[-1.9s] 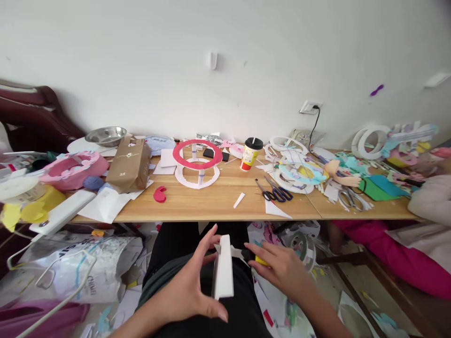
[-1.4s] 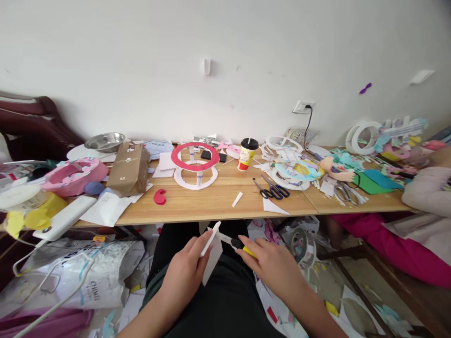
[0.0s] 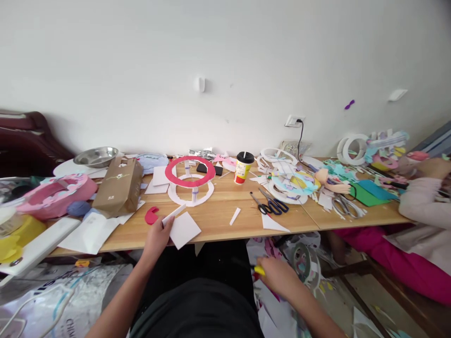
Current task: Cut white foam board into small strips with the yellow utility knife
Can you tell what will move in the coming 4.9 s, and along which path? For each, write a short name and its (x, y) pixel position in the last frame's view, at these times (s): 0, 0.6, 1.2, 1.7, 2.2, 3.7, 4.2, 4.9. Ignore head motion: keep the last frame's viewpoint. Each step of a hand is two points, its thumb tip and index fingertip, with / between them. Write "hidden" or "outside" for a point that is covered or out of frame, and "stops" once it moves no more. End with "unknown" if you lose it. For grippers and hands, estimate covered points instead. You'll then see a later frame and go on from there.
yellow utility knife: (254, 269) (229, 204) (252, 224) (249, 222) (249, 248) (225, 227) (226, 228) (220, 212)
white foam board piece: (185, 230) (185, 230) (185, 230) (185, 230) (185, 230) (185, 230) (207, 221) (208, 220)
white foam strip: (173, 214) (185, 216) (222, 219) (177, 219) (166, 216) (199, 221) (202, 220) (202, 218)
left hand: (174, 218)/(171, 227) (181, 227)/(180, 218) (210, 232)/(218, 219) (177, 233)/(182, 219) (181, 240)/(183, 228) (200, 238)/(205, 224) (204, 240)/(208, 231) (205, 239)/(209, 231)
right hand: (264, 273)/(259, 270) (232, 211)/(235, 213) (254, 232)/(253, 227) (253, 228)/(249, 218) (249, 254)/(246, 245) (222, 233)/(227, 226) (224, 234)/(223, 228) (221, 221)/(220, 212)

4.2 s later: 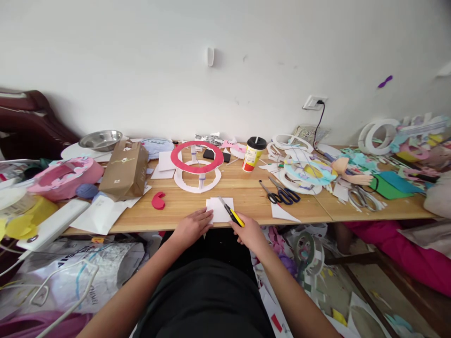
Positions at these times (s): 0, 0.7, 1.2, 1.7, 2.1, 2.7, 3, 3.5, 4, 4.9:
yellow utility knife: (233, 215) (228, 199) (227, 199) (227, 200) (227, 200) (227, 201) (232, 202) (225, 205) (221, 205) (219, 203)
white foam strip: (209, 207) (209, 205) (209, 203) (209, 204) (209, 204) (209, 205) (209, 205) (212, 199) stops
left hand: (211, 225)/(215, 217) (212, 224)/(216, 218) (213, 223)/(217, 217) (214, 222)/(217, 219) (214, 222)/(216, 223) (210, 224)/(217, 220) (216, 221)/(216, 222) (220, 215)/(220, 216) stops
right hand: (231, 221)/(230, 215) (228, 208)/(227, 199) (228, 209)/(227, 199) (228, 208)/(227, 198) (227, 209)/(227, 198) (227, 209)/(228, 198) (231, 211)/(231, 205) (227, 214)/(227, 201) (223, 216)/(223, 202) (222, 217)/(221, 202)

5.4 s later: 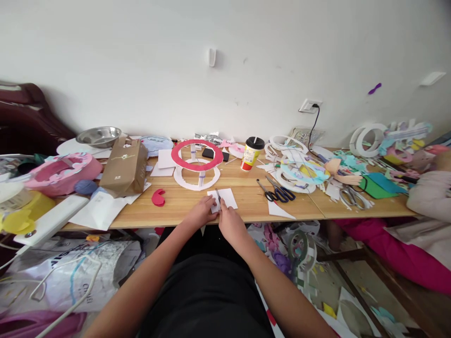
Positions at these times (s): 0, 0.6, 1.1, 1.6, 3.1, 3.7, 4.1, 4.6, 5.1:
yellow utility knife: (220, 201) (220, 200) (221, 200) (222, 199) (221, 200) (222, 202) (224, 208) (229, 224) (252, 230)
white foam board piece: (223, 200) (223, 200) (224, 200) (224, 199) (223, 199) (224, 199) (224, 200) (224, 200) (221, 212)
white foam strip: (211, 196) (211, 196) (212, 196) (212, 196) (212, 196) (211, 196) (211, 195) (212, 197) (209, 207)
left hand: (216, 214)/(219, 205) (219, 212)/(220, 206) (219, 212)/(220, 205) (220, 212)/(220, 206) (220, 212)/(220, 205) (219, 212)/(220, 208) (220, 211)/(220, 208) (221, 212)/(220, 207) (219, 234)/(221, 213)
right hand: (221, 211)/(222, 199) (223, 211)/(222, 198) (223, 211)/(223, 198) (224, 211)/(225, 197) (224, 211)/(222, 197) (225, 216)/(224, 203) (229, 226)/(227, 210) (236, 248)/(233, 227) (247, 237)/(247, 237)

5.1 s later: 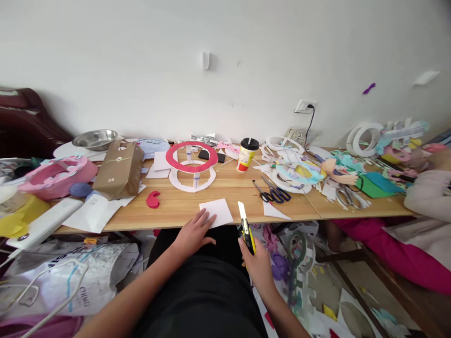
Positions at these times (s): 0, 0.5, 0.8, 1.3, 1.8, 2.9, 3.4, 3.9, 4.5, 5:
yellow utility knife: (247, 232) (235, 234) (238, 230) (229, 251) (221, 242) (207, 201) (206, 203) (208, 204) (212, 206) (208, 202)
white foam board piece: (216, 213) (213, 219) (215, 229) (209, 241) (201, 208) (210, 198) (211, 196) stops
white foam strip: (204, 208) (200, 215) (197, 217) (183, 238) (192, 212) (196, 197) stops
left hand: (214, 236)/(216, 215) (200, 234)/(209, 222) (197, 241)/(204, 228) (193, 239)/(195, 237) (190, 226)/(192, 218) (200, 195)/(199, 191) stops
right hand: (240, 239)/(242, 239) (227, 229)/(229, 230) (226, 229)/(231, 230) (228, 255)/(226, 246) (219, 256)/(222, 234) (211, 216)/(210, 198) stops

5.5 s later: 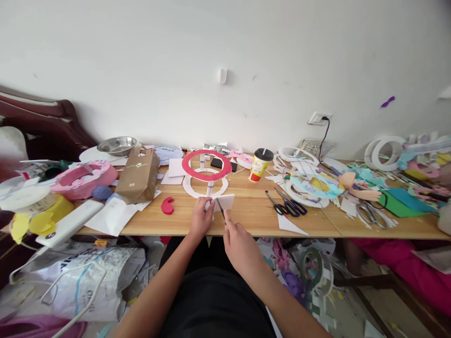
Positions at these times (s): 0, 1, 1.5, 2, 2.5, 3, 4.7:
yellow utility knife: (223, 214) (227, 230) (237, 241) (231, 254) (250, 215) (248, 198) (239, 218)
white foam board piece: (225, 203) (237, 212) stops
white foam strip: (208, 205) (211, 203) (206, 210) (207, 209) (211, 214) (212, 215) hidden
left hand: (213, 203)/(213, 201) (207, 210)/(213, 202) (202, 224)/(207, 219) (203, 222)/(201, 209) (200, 228)/(209, 221) (200, 222)/(203, 215) unknown
right hand: (227, 230)/(225, 211) (233, 237)/(228, 223) (240, 246)/(238, 251) (230, 258)/(226, 263) (249, 225)/(247, 223) (247, 201)/(248, 200) (254, 218)/(241, 210)

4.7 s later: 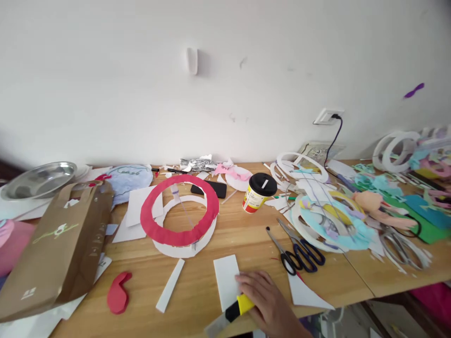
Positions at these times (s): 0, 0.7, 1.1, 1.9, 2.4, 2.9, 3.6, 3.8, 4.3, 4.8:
yellow utility knife: (235, 311) (255, 290) (247, 293) (244, 281) stops
white foam strip: hidden (174, 286) (174, 277) (165, 286) (165, 286) (165, 282) (165, 286) (168, 286) (179, 305) (180, 301)
white foam strip: (170, 284) (174, 276) (172, 276) (164, 286) (163, 287) (163, 285) (162, 290) (161, 291) (173, 308) (179, 302)
right hand: (258, 305)/(237, 293) (258, 291)/(253, 279) (256, 294)/(250, 281) (256, 291)/(250, 279) (256, 289)/(251, 276) stops

